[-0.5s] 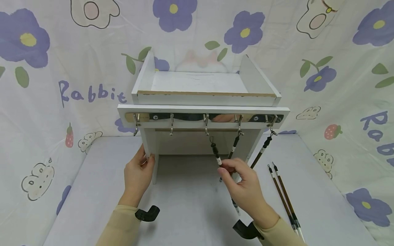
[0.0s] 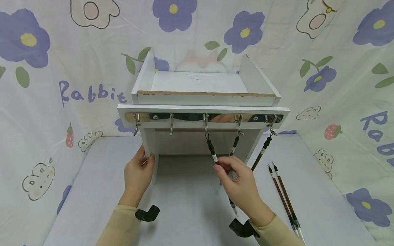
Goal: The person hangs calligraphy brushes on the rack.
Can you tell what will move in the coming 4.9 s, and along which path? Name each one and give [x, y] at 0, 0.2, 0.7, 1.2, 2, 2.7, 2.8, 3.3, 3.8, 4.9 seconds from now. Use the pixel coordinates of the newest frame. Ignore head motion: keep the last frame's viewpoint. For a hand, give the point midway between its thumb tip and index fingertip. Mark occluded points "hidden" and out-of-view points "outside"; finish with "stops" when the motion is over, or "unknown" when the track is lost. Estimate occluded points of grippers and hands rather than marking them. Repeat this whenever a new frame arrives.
dark-handled calligraphy brush: [222, 178] [223, 177] [223, 176] [218, 174] [209, 171] [200, 163] stops
right hand: [217, 162] [216, 161] [217, 161] [214, 159] [209, 161] [214, 162] [218, 163] [252, 166] [271, 165] [267, 172]

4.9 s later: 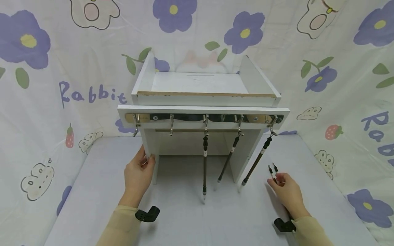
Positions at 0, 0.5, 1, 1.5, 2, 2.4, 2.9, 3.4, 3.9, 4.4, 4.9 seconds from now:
slim dark calligraphy brush: [282, 199] [281, 199] [274, 201] [272, 202] [278, 198] [277, 192] [269, 188] [264, 188] [252, 188] [228, 187] [200, 186]
right hand: [268, 173] [267, 174] [260, 176] [260, 177] [266, 170] [267, 164] [263, 161] [260, 163] [247, 165] [225, 163] [194, 161]

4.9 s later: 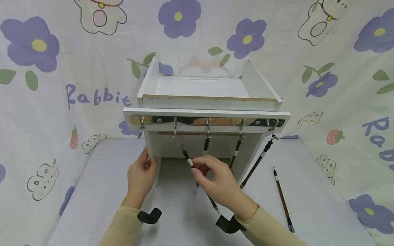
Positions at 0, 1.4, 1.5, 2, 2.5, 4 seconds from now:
slim dark calligraphy brush: [204, 185] [196, 177] [196, 178] [196, 177] [192, 175] [190, 177]
right hand: [196, 163] [188, 156] stops

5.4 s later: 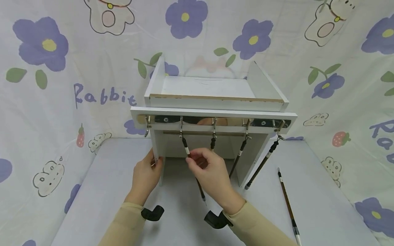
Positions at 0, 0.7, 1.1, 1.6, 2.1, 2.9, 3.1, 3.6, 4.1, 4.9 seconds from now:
slim dark calligraphy brush: [195, 172] [187, 167] [183, 163] stops
right hand: [192, 155] [192, 157] [205, 160] [237, 166] [264, 170] [280, 173] [281, 175] [279, 180] [276, 186] [277, 185]

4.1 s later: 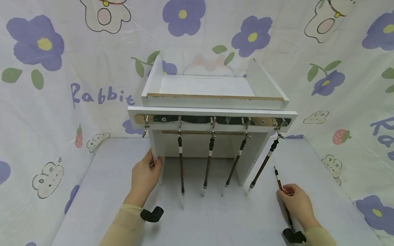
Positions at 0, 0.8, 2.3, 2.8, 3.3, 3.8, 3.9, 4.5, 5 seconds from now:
reddish-brown calligraphy brush: [287, 206] [287, 202] [264, 184] [263, 186] [260, 183] [250, 177] [245, 177] [204, 178] [186, 177]
right hand: [276, 184] [277, 183] [260, 167] [261, 166] [259, 166] [247, 163] [242, 163] [200, 163] [179, 163]

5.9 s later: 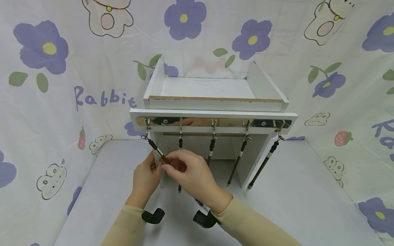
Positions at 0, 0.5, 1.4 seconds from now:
reddish-brown calligraphy brush: [178, 176] [177, 176] [159, 165]

